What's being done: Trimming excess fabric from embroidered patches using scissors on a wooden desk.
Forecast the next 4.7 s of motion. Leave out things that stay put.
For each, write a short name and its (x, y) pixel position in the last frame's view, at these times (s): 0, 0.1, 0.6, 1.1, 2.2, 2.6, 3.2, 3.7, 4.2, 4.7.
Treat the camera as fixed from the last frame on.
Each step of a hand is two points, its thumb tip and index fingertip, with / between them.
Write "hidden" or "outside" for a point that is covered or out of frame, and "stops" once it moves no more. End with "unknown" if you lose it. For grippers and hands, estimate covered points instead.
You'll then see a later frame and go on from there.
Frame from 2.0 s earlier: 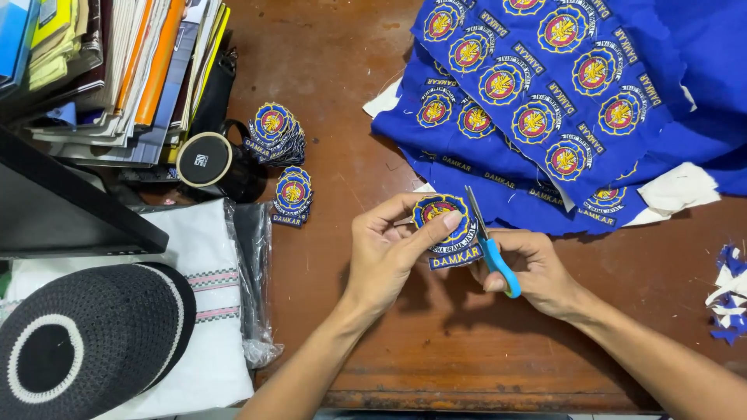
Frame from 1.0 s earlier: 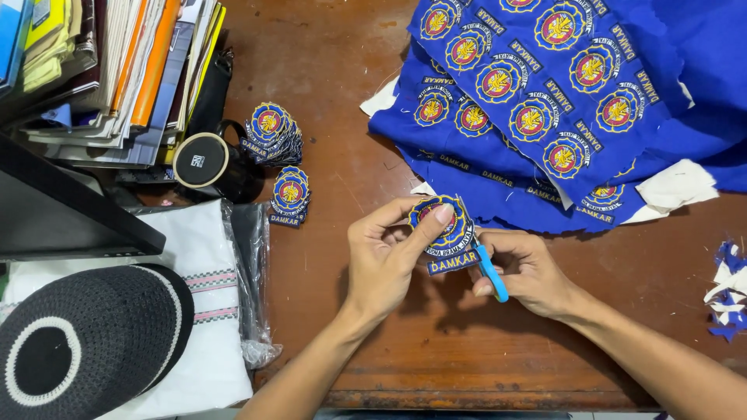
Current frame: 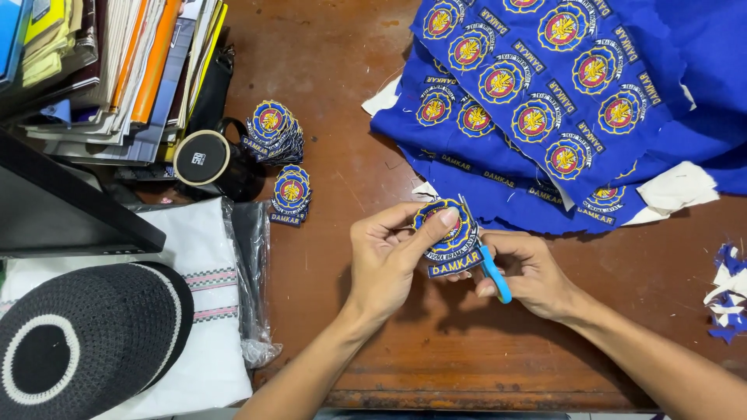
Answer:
blue-handled scissors: (482, 249) (482, 247) (501, 223) (506, 200) (515, 173) (497, 183) (506, 181) (495, 186) stops
embroidered DAMKAR patch: (447, 237) (447, 237) (447, 236) (440, 227) (446, 206) (465, 221) (460, 222) stops
left hand: (455, 212)/(452, 209) (451, 208)/(448, 205) (455, 212)/(450, 207) (458, 216)/(444, 187) (430, 191)/(441, 170) (447, 212)/(463, 197) (476, 238)/(470, 200) (480, 232)/(482, 221) (487, 242)/(484, 237) (471, 229)/(468, 221)
right hand: (471, 289)/(483, 283) (472, 287)/(486, 283) (481, 262)/(498, 266) (489, 228)/(508, 221) (503, 209)/(521, 208) (495, 218)/(514, 208) (490, 220)/(505, 211) (496, 223)/(511, 216) (491, 228)/(504, 224) (496, 223)/(510, 216)

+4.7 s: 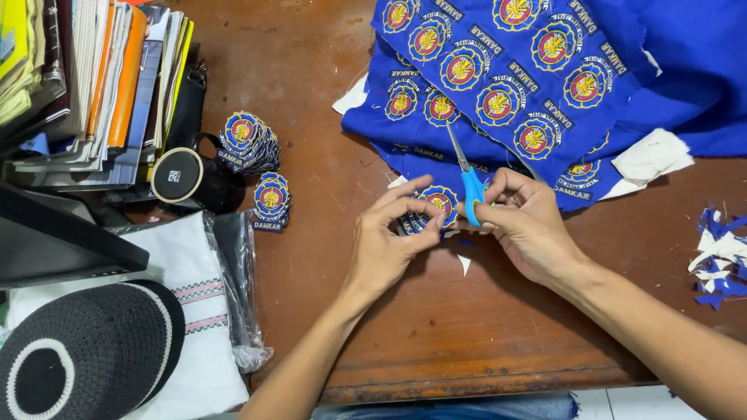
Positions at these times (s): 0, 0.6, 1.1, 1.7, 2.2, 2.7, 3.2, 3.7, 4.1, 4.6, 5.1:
blue-handled scissors: (468, 175) (440, 218) (436, 222) (439, 219) (436, 218) (467, 178) (484, 167) (481, 172) (477, 177) (479, 180) (475, 185)
embroidered DAMKAR patch: (430, 211) (383, 178) (385, 179) (386, 179) (385, 179) (424, 202) (444, 186) (441, 191) (432, 200) stops
left hand: (440, 220)/(437, 213) (396, 183)/(394, 176) (394, 184)/(395, 177) (394, 185)/(395, 178) (393, 184)/(393, 178) (431, 207)/(434, 199) (406, 195)/(409, 192) (407, 221)/(390, 170) (431, 211)/(425, 194) (439, 221)/(446, 217) (435, 216)/(434, 212)
right hand: (468, 211)/(482, 203) (441, 252)/(455, 264) (448, 245)/(450, 269) (456, 235)/(453, 269) (451, 234)/(453, 264) (454, 212)/(473, 225) (474, 198)/(492, 205) (475, 206)/(491, 208) (465, 210)/(490, 220) (475, 214)/(496, 219) (479, 220)/(498, 225)

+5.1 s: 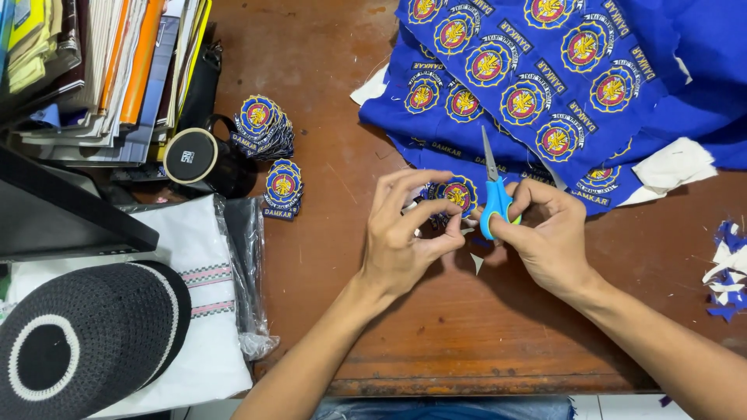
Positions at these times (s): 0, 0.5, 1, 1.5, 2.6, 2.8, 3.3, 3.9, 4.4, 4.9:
blue-handled scissors: (494, 183) (491, 181) (455, 225) (455, 221) (457, 218) (488, 184) (520, 162) (515, 171) (508, 181) (512, 179)
embroidered DAMKAR patch: (449, 198) (435, 193) (401, 169) (405, 173) (404, 170) (423, 181) (467, 188) stops
left hand: (456, 212)/(456, 208) (443, 207)/(439, 196) (412, 179)/(409, 170) (416, 183)/(414, 175) (408, 182)/(406, 172) (426, 195)/(424, 183) (418, 191)/(420, 194) (462, 223)/(459, 210) (459, 216)/(463, 213) (447, 206)/(446, 199)
right hand: (495, 218)/(515, 225) (477, 219)/(503, 231) (457, 258)/(470, 273) (460, 248)/(466, 273) (460, 251)/(475, 268) (467, 214)/(489, 238) (504, 191)/(526, 206) (498, 203)/(520, 217) (492, 213)/(514, 228) (499, 210)/(522, 224)

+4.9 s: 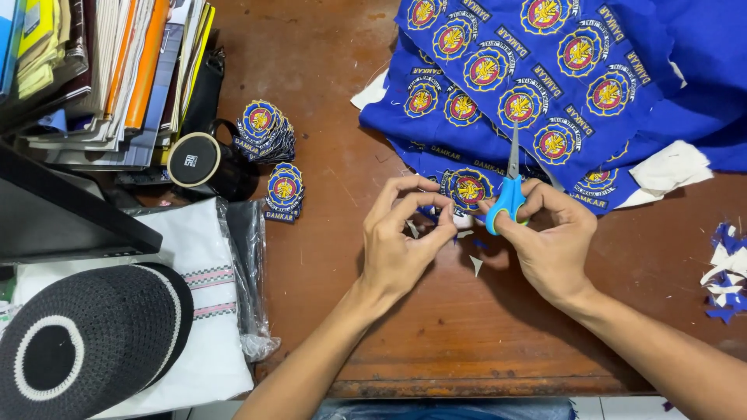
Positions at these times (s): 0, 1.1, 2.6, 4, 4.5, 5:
blue-handled scissors: (511, 182) (508, 186) (473, 213) (460, 223) stops
embroidered DAMKAR patch: (462, 191) (460, 194) (435, 177) (421, 168) stops
left hand: (446, 208)/(446, 201) (456, 211)/(456, 207) (431, 199)/(425, 189) (423, 191)/(414, 182) stops
right hand: (498, 213)/(522, 227) (490, 217)/(511, 232) (458, 255)/(468, 255) (456, 263)/(476, 273) (461, 258)/(476, 273) (461, 252)/(477, 272)

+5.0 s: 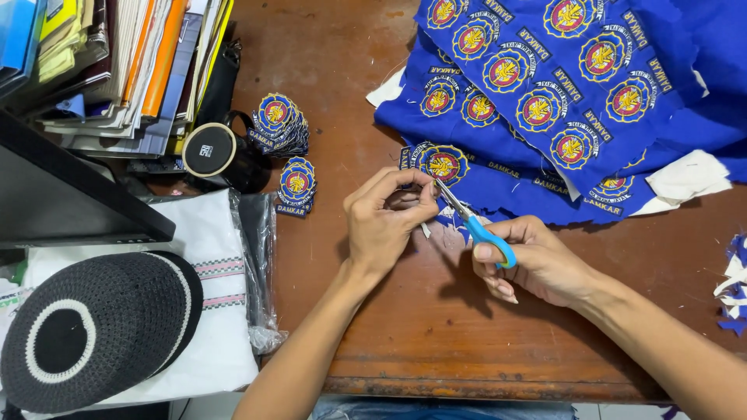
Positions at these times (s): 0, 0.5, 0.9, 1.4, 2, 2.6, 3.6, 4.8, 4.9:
blue-handled scissors: (470, 219) (473, 224) (477, 223) (478, 223) (479, 223) (478, 222) (548, 159) (524, 176) (522, 178)
embroidered DAMKAR patch: (435, 166) (437, 158) (439, 159) (441, 163) (443, 161) (445, 162) (497, 184) (482, 201) (481, 202)
left hand: (434, 186)/(429, 182) (434, 181)/(432, 171) (439, 180)/(435, 170) (437, 181)/(435, 170) (435, 182)/(433, 171) (436, 183)/(434, 174) (449, 226)/(452, 218) (461, 210)/(465, 207) (461, 209)/(465, 207)
right hand: (473, 253)/(489, 273) (477, 253)/(487, 277) (486, 247)/(495, 279) (493, 239)/(497, 278) (497, 231)/(498, 277) (497, 228)/(498, 275) (519, 181)/(546, 201) (498, 204)/(520, 216) (499, 203)/(521, 216)

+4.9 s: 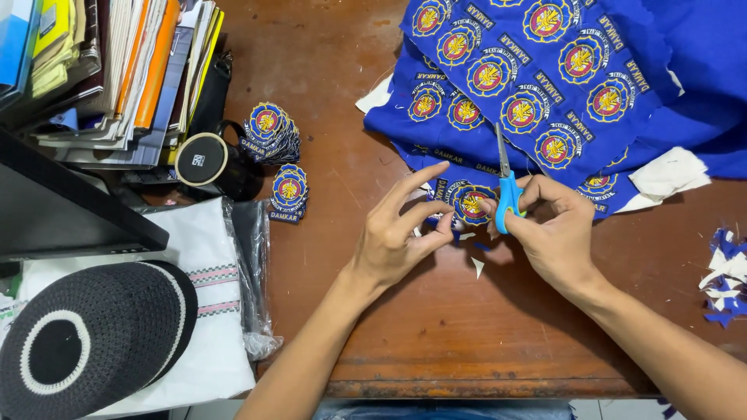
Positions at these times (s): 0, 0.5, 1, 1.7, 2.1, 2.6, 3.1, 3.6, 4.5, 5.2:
blue-handled scissors: (507, 178) (505, 178) (470, 220) (472, 218) (471, 217) (506, 181) (513, 168) (516, 165) (498, 186) (496, 178)
embroidered DAMKAR patch: (468, 203) (457, 196) (432, 170) (433, 169) (434, 167) (447, 183) (472, 193) (474, 190) (465, 208) (448, 198)
left hand: (448, 211)/(451, 208) (446, 215)/(446, 203) (427, 188)/(425, 180) (427, 189)/(424, 183) (425, 187)/(425, 182) (436, 199)/(436, 196) (435, 223)/(437, 213) (434, 212)/(419, 189) (446, 207)/(450, 208) (439, 194)/(434, 186)
right hand: (486, 204)/(507, 216) (481, 207)/(508, 221) (478, 246)/(488, 274) (485, 237)/(493, 269) (482, 241)/(494, 267) (502, 211)/(528, 213) (493, 200)/(526, 197) (497, 196)/(529, 197) (472, 219)/(503, 218) (470, 213)/(499, 215)

